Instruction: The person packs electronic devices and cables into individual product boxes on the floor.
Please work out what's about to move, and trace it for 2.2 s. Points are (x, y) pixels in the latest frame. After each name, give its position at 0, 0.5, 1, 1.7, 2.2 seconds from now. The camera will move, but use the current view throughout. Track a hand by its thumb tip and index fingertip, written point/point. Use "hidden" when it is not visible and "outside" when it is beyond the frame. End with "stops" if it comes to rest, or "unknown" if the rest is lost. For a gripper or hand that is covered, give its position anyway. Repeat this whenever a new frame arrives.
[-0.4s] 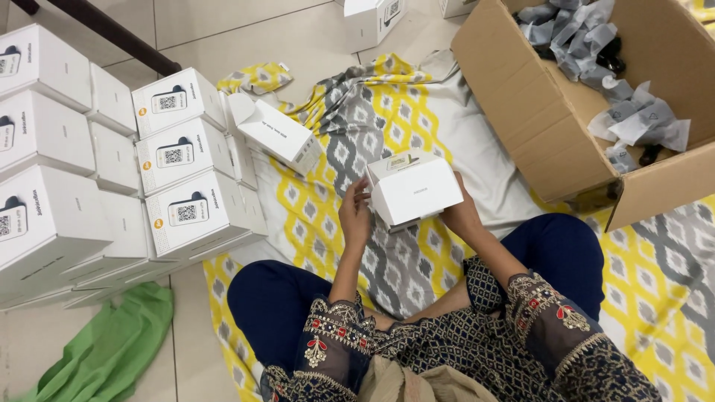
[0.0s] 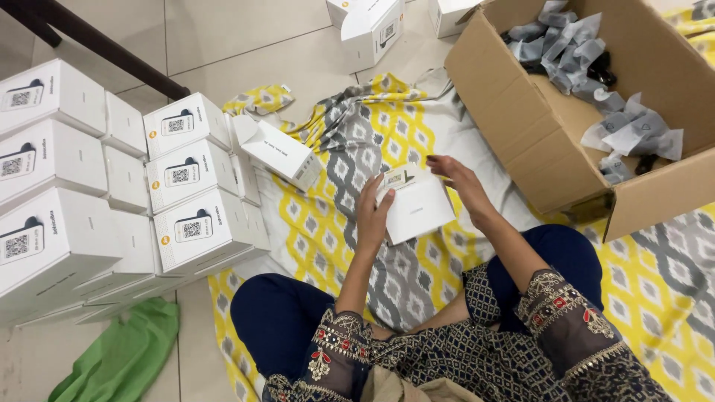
white product box: (414, 204) (403, 214) (403, 190) (408, 200) (410, 204)
left hand: (393, 194)/(381, 174) (395, 224)/(363, 197) (380, 190)/(369, 182) (371, 181)/(380, 174) (374, 185)/(384, 174)
right hand: (452, 155)/(434, 154) (415, 211)/(429, 187) (443, 180)/(437, 176) (438, 173)/(442, 180) (435, 185)/(433, 169)

